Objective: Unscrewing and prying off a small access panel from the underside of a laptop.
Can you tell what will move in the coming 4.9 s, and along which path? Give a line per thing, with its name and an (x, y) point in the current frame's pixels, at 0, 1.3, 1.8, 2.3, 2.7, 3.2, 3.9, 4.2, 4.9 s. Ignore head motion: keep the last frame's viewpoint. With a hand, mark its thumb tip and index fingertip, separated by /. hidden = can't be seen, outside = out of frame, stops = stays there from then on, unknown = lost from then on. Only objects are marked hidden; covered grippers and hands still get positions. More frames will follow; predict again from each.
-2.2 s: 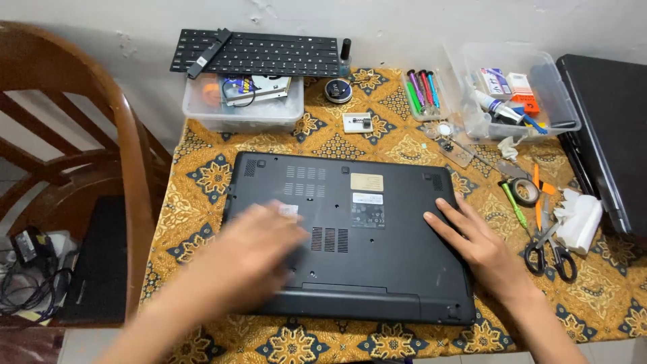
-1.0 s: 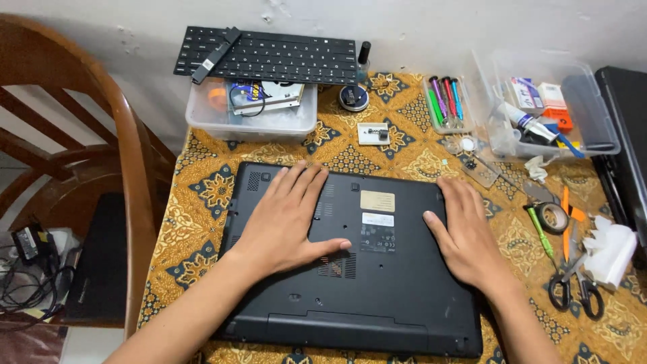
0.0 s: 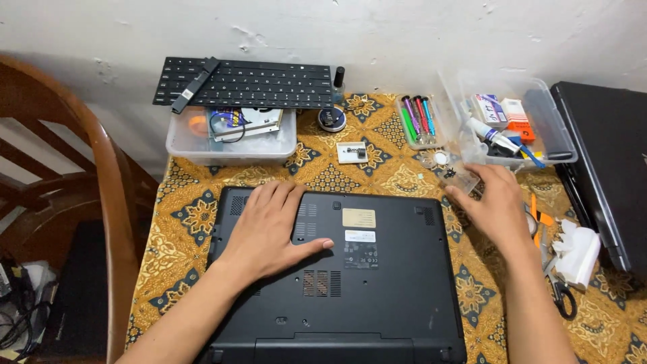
small clear plastic screw case: (461, 180) (360, 245) (361, 246) (357, 246) (358, 244) (356, 247) (351, 242) stops
green precision screwdriver with black cap: hidden (505, 230) (461, 211) (414, 228) (412, 227) (404, 231) (401, 229) (432, 212) (399, 240)
left hand: (330, 245)/(303, 190) (348, 252)/(333, 241) (354, 237)/(350, 236) (360, 236)/(360, 228) (355, 238)/(355, 231) (346, 246)/(352, 235) (320, 248)/(326, 240) (314, 261)/(322, 251) (337, 267)/(347, 222)
right hand: (448, 189)/(464, 166) (513, 242)/(515, 238) (449, 221)/(439, 218) (364, 245)/(404, 239) (368, 240)/(403, 241) (368, 241)/(396, 247) (369, 231)/(395, 243) (429, 198)/(423, 221) (375, 249)/(371, 239)

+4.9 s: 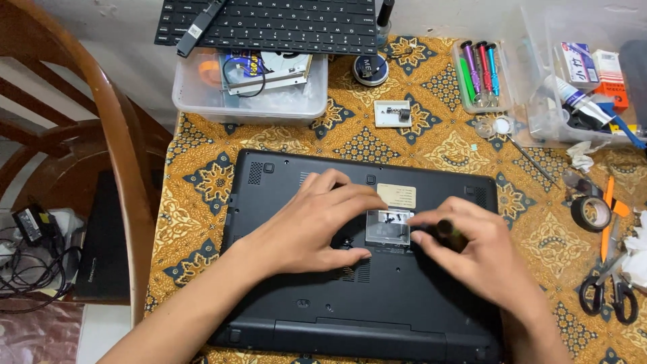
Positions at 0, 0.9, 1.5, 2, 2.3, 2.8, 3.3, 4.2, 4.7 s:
small clear plastic screw case: (388, 227) (388, 239) (391, 241) (391, 236) (395, 236) (392, 238) stops
green precision screwdriver with black cap: (450, 236) (452, 257) (452, 241) (441, 246) (445, 249) (452, 244) (454, 249) (441, 238) (446, 251)
left hand: (369, 257)/(385, 206) (382, 239)/(378, 235) (396, 235)/(401, 226) (382, 225)/(384, 213) (390, 228)/(389, 216) (398, 227)/(397, 216) (402, 240)/(400, 225) (381, 227)/(383, 214) (389, 229)/(391, 215)
right hand: (414, 239)/(409, 225) (397, 266)/(402, 240) (407, 236)/(404, 239) (406, 234)/(397, 233) (394, 239)/(394, 228) (400, 232)/(401, 230) (403, 233)/(405, 235) (402, 235)/(399, 235) (393, 238)/(390, 234)

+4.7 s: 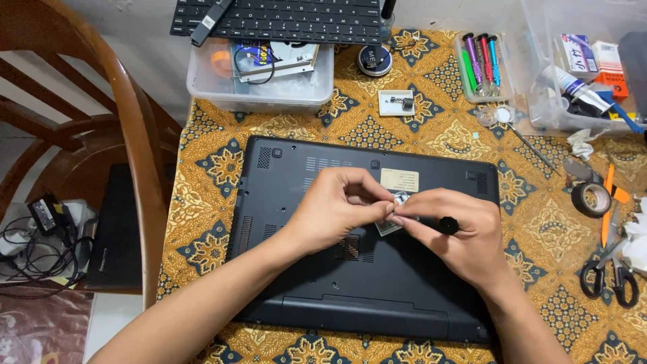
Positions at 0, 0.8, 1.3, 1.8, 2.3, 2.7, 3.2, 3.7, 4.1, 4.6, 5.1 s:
green precision screwdriver with black cap: (446, 225) (464, 212) (440, 212) (455, 218) (453, 217) (463, 223) (463, 223) (458, 216) (458, 213) (454, 216) (492, 199)
left hand: (391, 209)/(393, 196) (396, 202)/(397, 193) (390, 215)/(394, 206) (395, 215)/(398, 204) (395, 209)/(394, 195) (401, 215)/(401, 202) (400, 212)/(398, 203) (399, 208)/(396, 202) (400, 209)/(397, 201) (398, 213)/(396, 201) (392, 217)/(400, 215)
right hand: (395, 215)/(392, 211) (410, 216)/(413, 210) (405, 209)/(407, 212) (408, 211)/(405, 210) (405, 208)/(401, 205) (403, 212)/(403, 209) (404, 213)/(408, 207) (402, 210)/(405, 206) (404, 209)/(407, 205) (404, 212)/(405, 207) (445, 183)/(446, 181)

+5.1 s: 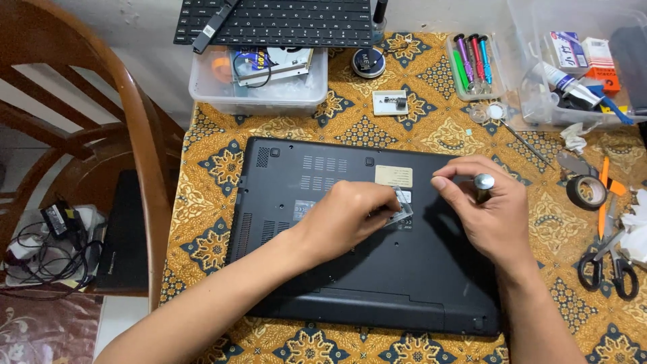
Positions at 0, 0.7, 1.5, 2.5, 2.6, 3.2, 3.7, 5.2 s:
small clear plastic screw case: (395, 210) (388, 210) (386, 206) stops
green precision screwdriver with black cap: (482, 190) (441, 120) (550, 164) (560, 186) (560, 187) (540, 172) (513, 183) (495, 183)
left hand: (387, 210)/(395, 209) (373, 204)/(395, 198) (373, 243)/(385, 208) (377, 236)/(380, 190) (376, 237)/(382, 188) (363, 237)/(366, 179) (360, 237)/(368, 189) (371, 229)/(375, 182)
right hand: (437, 177)/(438, 175) (413, 128)/(418, 124) (537, 137)/(510, 141) (569, 157)/(533, 159) (572, 160)/(534, 162) (573, 159)/(547, 166) (532, 169)/(552, 159) (492, 182)/(533, 160)

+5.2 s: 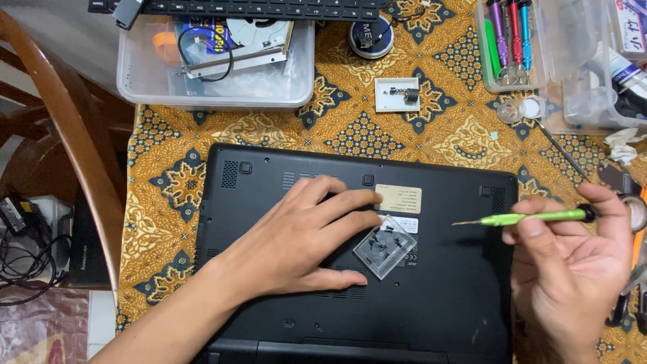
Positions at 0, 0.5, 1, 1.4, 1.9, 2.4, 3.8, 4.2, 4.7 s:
green precision screwdriver with black cap: (528, 217) (472, 237) (465, 248) (469, 251) (454, 257) (443, 254) (472, 276) (451, 299) (239, 347)
left hand: (369, 281)/(375, 219) (361, 289)/(383, 215) (360, 288)/(381, 216) (366, 298)/(381, 220) (364, 293)/(375, 220) (363, 294)/(377, 221) (381, 281)/(372, 269) (379, 276)/(357, 270) (226, 349)/(216, 338)
right hand: (525, 218)/(583, 191) (463, 245)/(513, 209) (455, 256)/(502, 224) (463, 257)/(512, 225) (444, 266)/(491, 233) (437, 264)/(479, 228) (470, 283)/(539, 256) (437, 304)/(500, 286) outside/(223, 342)

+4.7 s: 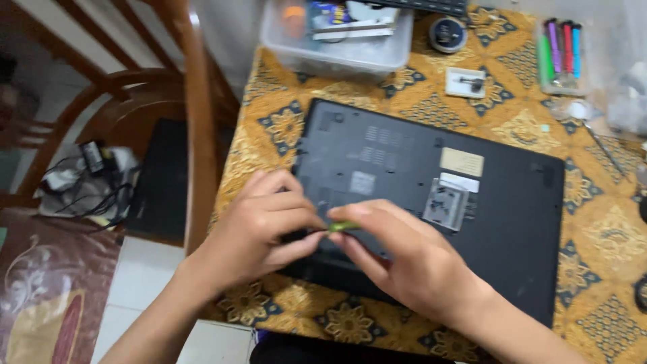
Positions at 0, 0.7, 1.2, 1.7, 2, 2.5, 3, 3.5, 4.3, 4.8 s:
green precision screwdriver with black cap: (345, 225) (252, 275) (242, 278) (237, 282) (241, 284) (247, 287) (253, 289) (256, 286) (255, 294) (252, 285)
left hand: (326, 234)/(320, 225) (260, 284)/(257, 273) (254, 281)/(252, 277) (252, 279)/(259, 267) (256, 281)/(257, 272) (258, 281)/(253, 275) (258, 282)/(264, 266) (259, 280)/(264, 263) (260, 276)/(265, 262) (256, 282)/(268, 257)
right hand: (339, 243)/(336, 217) (265, 282)/(244, 266) (262, 282)/(223, 292) (262, 288)/(221, 297) (259, 297)/(220, 302) (248, 301)/(210, 311) (239, 311)/(266, 291) (241, 302)/(260, 282) (237, 312)/(252, 285) (231, 297)/(274, 291)

